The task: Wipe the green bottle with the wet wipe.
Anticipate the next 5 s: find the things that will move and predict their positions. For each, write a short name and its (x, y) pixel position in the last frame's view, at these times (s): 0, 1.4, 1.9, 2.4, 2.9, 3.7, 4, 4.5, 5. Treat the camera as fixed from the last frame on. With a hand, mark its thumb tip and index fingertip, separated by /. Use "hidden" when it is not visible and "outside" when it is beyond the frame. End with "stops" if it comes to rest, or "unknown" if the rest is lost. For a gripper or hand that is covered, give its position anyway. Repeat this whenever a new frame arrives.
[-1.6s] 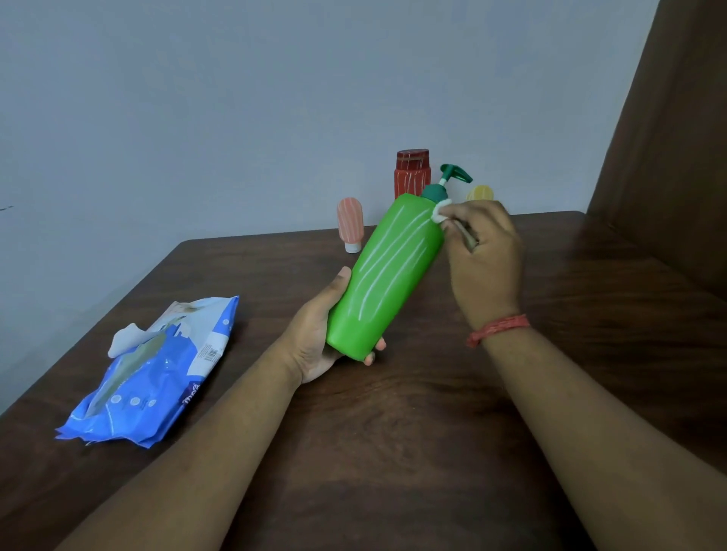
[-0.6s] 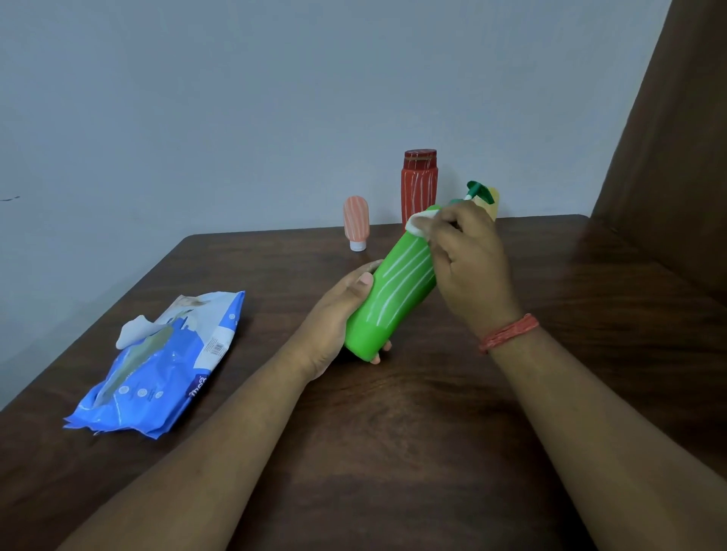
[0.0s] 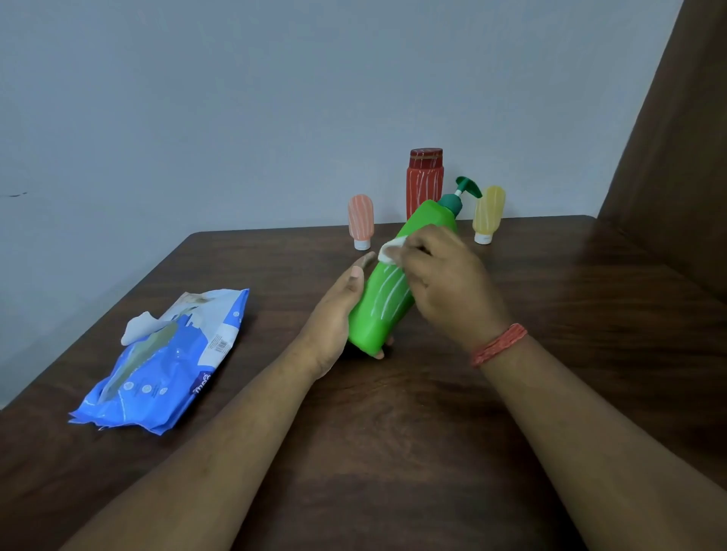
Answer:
green pump bottle: (402, 270) (393, 260) (365, 250) (380, 256) (394, 266) (403, 272) (400, 267) (406, 273) (412, 278)
white wet wipe: (392, 250) (368, 283) (363, 280) (390, 256) (429, 230) (461, 219) (467, 242) (481, 219) (475, 206)
left hand: (363, 267)/(375, 257) (328, 256)/(373, 276) (313, 255)/(380, 272) (340, 260)/(388, 280) (357, 269)/(396, 292) (365, 272)/(398, 299) (358, 269)/(400, 297) (366, 272)/(401, 300) (375, 278)/(398, 287)
right hand: (412, 263)/(396, 246) (386, 291)/(367, 287) (378, 291)/(364, 285) (406, 262)/(392, 258) (440, 239)/(429, 226) (467, 226)/(458, 211) (464, 229)/(458, 210) (471, 218)/(469, 203) (485, 226)/(474, 201)

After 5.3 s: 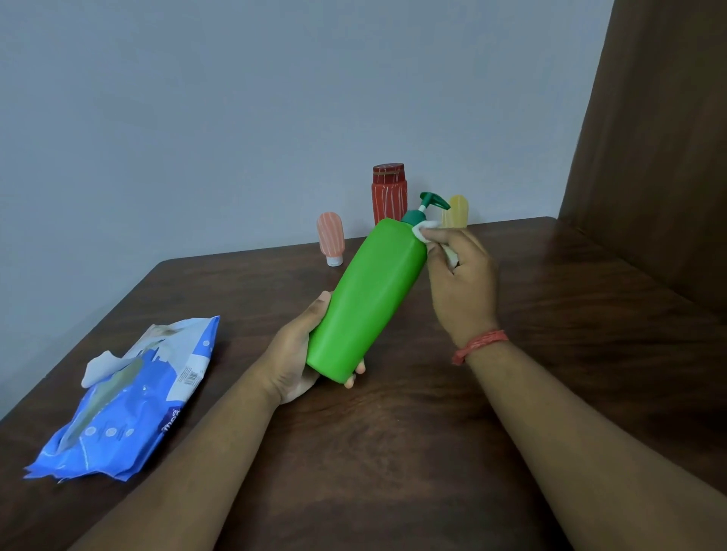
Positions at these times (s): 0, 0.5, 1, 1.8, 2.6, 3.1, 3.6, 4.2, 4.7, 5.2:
green pump bottle: (371, 293) (386, 302) (386, 304) (379, 297) (310, 260) (292, 260) (277, 275) (283, 282) (272, 266) (282, 253)
white wet wipe: (429, 234) (459, 242) (427, 223) (460, 237) (340, 289) (335, 287) (298, 304) (327, 283) (337, 291) (357, 300)
left hand: (332, 294)/(371, 317) (341, 299)/(385, 336) (339, 300)/(384, 337) (336, 297)/(380, 331) (276, 278)/(329, 280) (269, 273)/(317, 270) (267, 266)/(318, 282) (280, 262)/(314, 269) (282, 259)/(296, 265) (327, 302)/(256, 268)
right hand: (435, 244)/(421, 231) (454, 221)/(428, 208) (430, 232)/(419, 224) (435, 226)/(439, 222) (339, 296)/(331, 284) (340, 301)/(327, 285) (313, 324)/(296, 309) (338, 305)/(329, 301) (346, 309)/(339, 306) (363, 310)/(355, 310)

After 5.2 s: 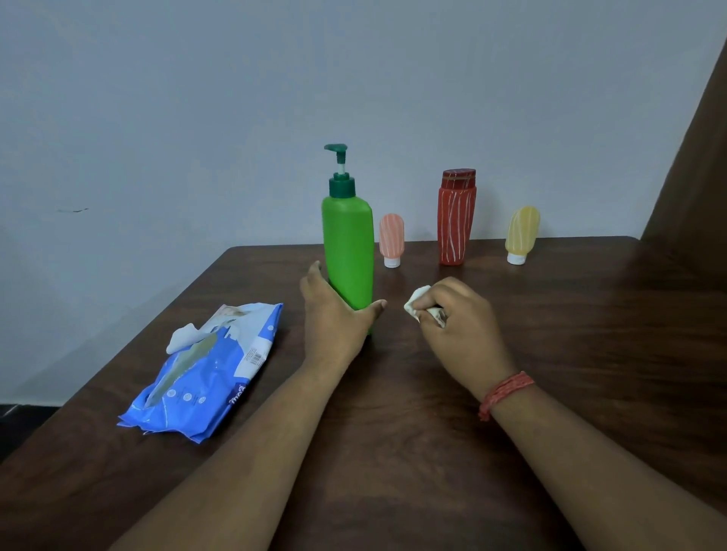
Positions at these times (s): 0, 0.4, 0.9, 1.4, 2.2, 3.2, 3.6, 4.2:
green pump bottle: (349, 250) (342, 254) (341, 264) (379, 264) (447, 264) (402, 248) (394, 247) (377, 239)
white wet wipe: (420, 303) (425, 306) (423, 310) (418, 312) (389, 303) (431, 278) (426, 285) (410, 303)
left hand: (387, 302)/(322, 262) (388, 306)/(312, 273) (375, 334)/(314, 316) (403, 336)/(358, 319) (418, 350)/(402, 317) (408, 333)/(388, 319) (406, 327)/(387, 313) (397, 312)/(374, 308)
right hand: (424, 314)/(418, 313) (430, 315)/(422, 315) (430, 319)/(421, 318) (421, 322)/(416, 320) (409, 325)/(395, 318) (433, 290)/(429, 287) (425, 297)/(421, 295) (412, 316)/(410, 315)

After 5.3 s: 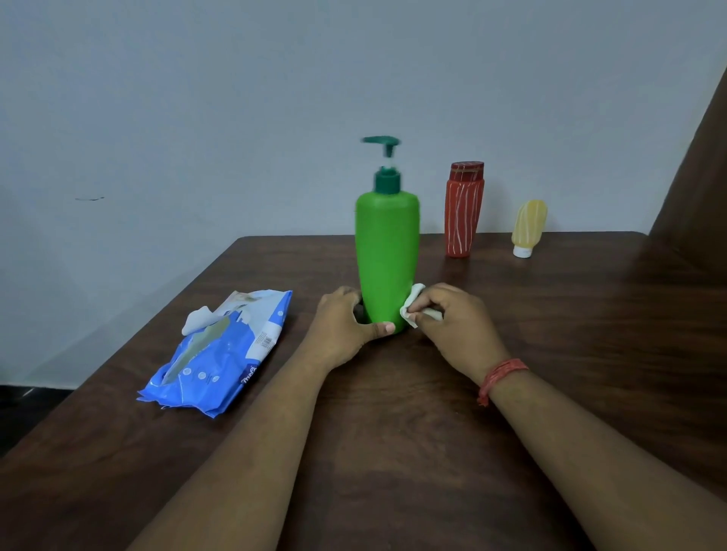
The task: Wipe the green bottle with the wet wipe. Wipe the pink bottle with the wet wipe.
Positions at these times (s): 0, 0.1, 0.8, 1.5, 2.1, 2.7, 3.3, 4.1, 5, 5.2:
green pump bottle: (387, 251) (382, 253) (385, 251) (340, 212) (343, 199) stops
white wet wipe: (412, 304) (410, 306) (439, 290) (426, 291) (419, 288) (432, 279) (443, 278) (438, 278) (415, 285) (431, 274)
small pink bottle with white cap: (401, 229) (401, 229) (401, 229) (401, 229) (401, 229) (401, 229) (402, 229) (398, 285) (402, 285) (407, 289)
left hand: (394, 326)/(374, 304) (392, 326)/(369, 305) (412, 320)/(357, 308) (360, 267)/(322, 260) (362, 249)/(322, 242) (418, 264)/(390, 255) (409, 255)/(387, 242) (405, 304)/(392, 295) (392, 301)/(399, 306) (395, 304)/(403, 310)
right hand: (412, 316)/(410, 313) (412, 319)/(408, 316) (443, 300)/(438, 296) (433, 301)/(427, 300) (422, 300)/(420, 298) (434, 289)/(431, 285) (446, 285)/(442, 282) (441, 286)/(439, 277) (419, 298)/(411, 283) (435, 285)/(432, 276)

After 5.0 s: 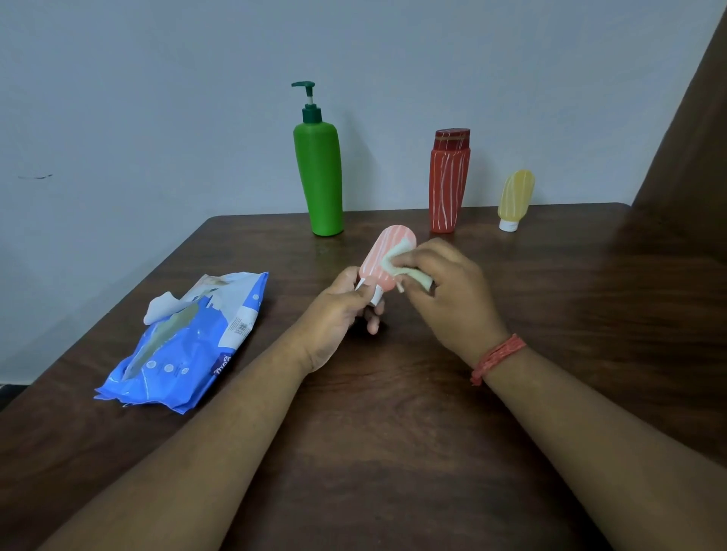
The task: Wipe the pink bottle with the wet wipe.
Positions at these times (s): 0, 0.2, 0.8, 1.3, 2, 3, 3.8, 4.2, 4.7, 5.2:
white wet wipe: (400, 261) (417, 250) (400, 260) (429, 249) (407, 257) (398, 257) (416, 247) (412, 242) (439, 226) (421, 246)
small pink bottle with white cap: (386, 261) (392, 265) (392, 263) (403, 277) (401, 281) (394, 255) (398, 250) (406, 272) (413, 265) (422, 253)
left hand: (376, 280)/(384, 285) (379, 282)/(388, 288) (380, 280)/(386, 286) (383, 286)/(394, 270) (390, 287)/(384, 280) (374, 270)/(381, 279) (384, 281)/(379, 286) (390, 291)/(387, 289) (387, 290)/(389, 283) (391, 288)/(382, 285)
right hand: (405, 276)/(396, 260) (421, 261)/(418, 252) (408, 272)/(397, 260) (437, 254)/(427, 242) (420, 268)/(408, 255) (411, 271)/(400, 262) (427, 255)/(422, 248) (426, 261)/(412, 247) (452, 241)/(439, 225) (401, 295)/(369, 273)

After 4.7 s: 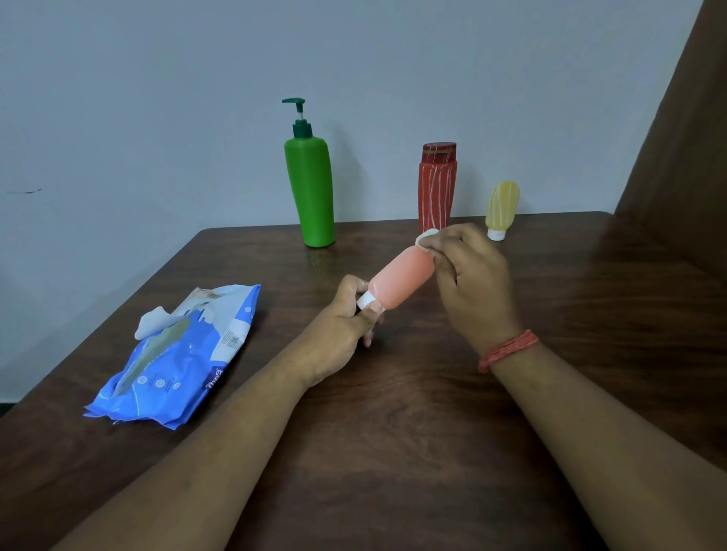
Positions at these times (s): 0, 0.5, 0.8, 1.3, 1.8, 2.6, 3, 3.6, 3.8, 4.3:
white wet wipe: (427, 239) (410, 258) (401, 269) (390, 263) (410, 250) (408, 264) (428, 248) (414, 247) (380, 268) (373, 274)
small pink bottle with white cap: (401, 278) (409, 266) (394, 286) (390, 284) (395, 282) (387, 265) (395, 268) (399, 282) (385, 292) (389, 259)
right hand: (440, 252)/(427, 238) (391, 306)/(360, 285) (419, 276)/(398, 249) (414, 283)/(397, 267) (431, 268)/(417, 251) (413, 272)/(405, 262) (434, 254)/(426, 247) (423, 259)/(415, 249) (396, 290)/(380, 280) (393, 289)/(379, 279)

